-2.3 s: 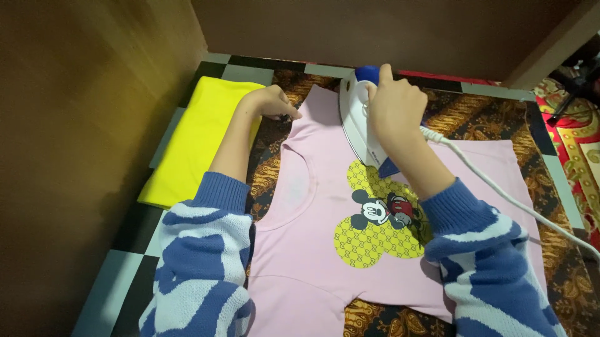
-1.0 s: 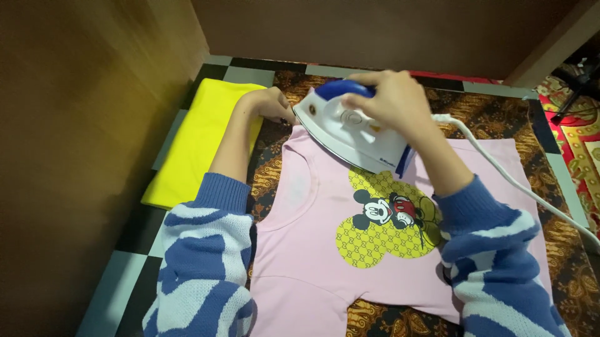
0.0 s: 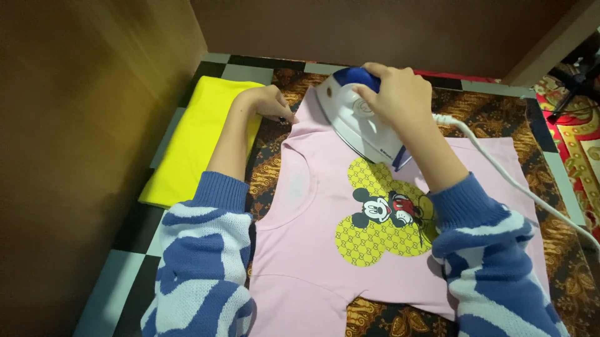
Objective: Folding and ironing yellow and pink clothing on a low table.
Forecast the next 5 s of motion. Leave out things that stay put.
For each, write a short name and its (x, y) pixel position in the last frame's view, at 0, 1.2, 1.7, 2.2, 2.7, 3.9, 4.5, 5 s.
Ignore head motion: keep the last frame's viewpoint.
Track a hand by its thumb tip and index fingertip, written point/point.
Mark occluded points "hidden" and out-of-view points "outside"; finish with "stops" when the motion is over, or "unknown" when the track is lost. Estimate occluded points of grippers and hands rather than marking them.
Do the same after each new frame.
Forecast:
white and blue electric iron: (363, 116) (351, 125) (365, 117) (401, 113) (475, 98) outside (584, 99) (584, 99)
left hand: (293, 122)/(283, 121) (294, 121)/(288, 117) (295, 122)/(289, 118) (295, 123)/(286, 120) (362, 130)/(349, 123) (415, 169)/(403, 166) (331, 102)/(327, 79) (328, 106)/(319, 90)
right hand: (353, 93)/(367, 69) (338, 98)/(353, 73) (355, 89)/(371, 63) (396, 85)/(411, 65) (485, 89)/(499, 90) (598, 115)/outside (474, 144)/(474, 124) (486, 166)/(488, 149)

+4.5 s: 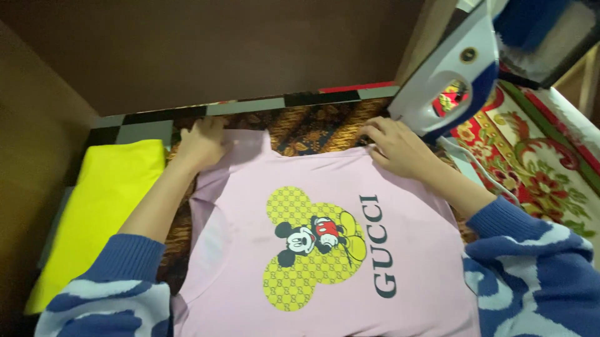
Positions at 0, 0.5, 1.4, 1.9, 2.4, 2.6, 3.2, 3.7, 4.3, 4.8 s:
pink Mickey Mouse T-shirt: (321, 243) (315, 246) (338, 297) (309, 170) (302, 146) (300, 225) (314, 238) (300, 246) (306, 254) (306, 260)
left hand: (233, 142)/(223, 120) (226, 149)/(213, 135) outside unknown
right hand: (370, 150)/(363, 132) (390, 165)/(387, 149) (583, 259)/(569, 248) (461, 40)/(455, 46) (514, 170)/(500, 163) (465, 262)/(453, 252) (477, 311)/(467, 287) (301, 198)/(300, 176) (239, 153)/(248, 146) (245, 146)/(241, 136)

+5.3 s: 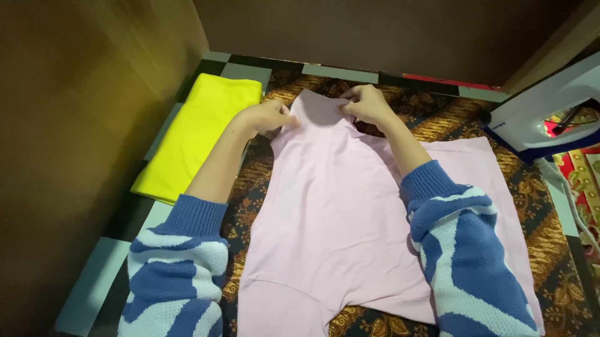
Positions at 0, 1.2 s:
left hand: (302, 121)/(289, 124) (371, 154)/(368, 144)
right hand: (340, 112)/(343, 100) (484, 156)/(479, 149)

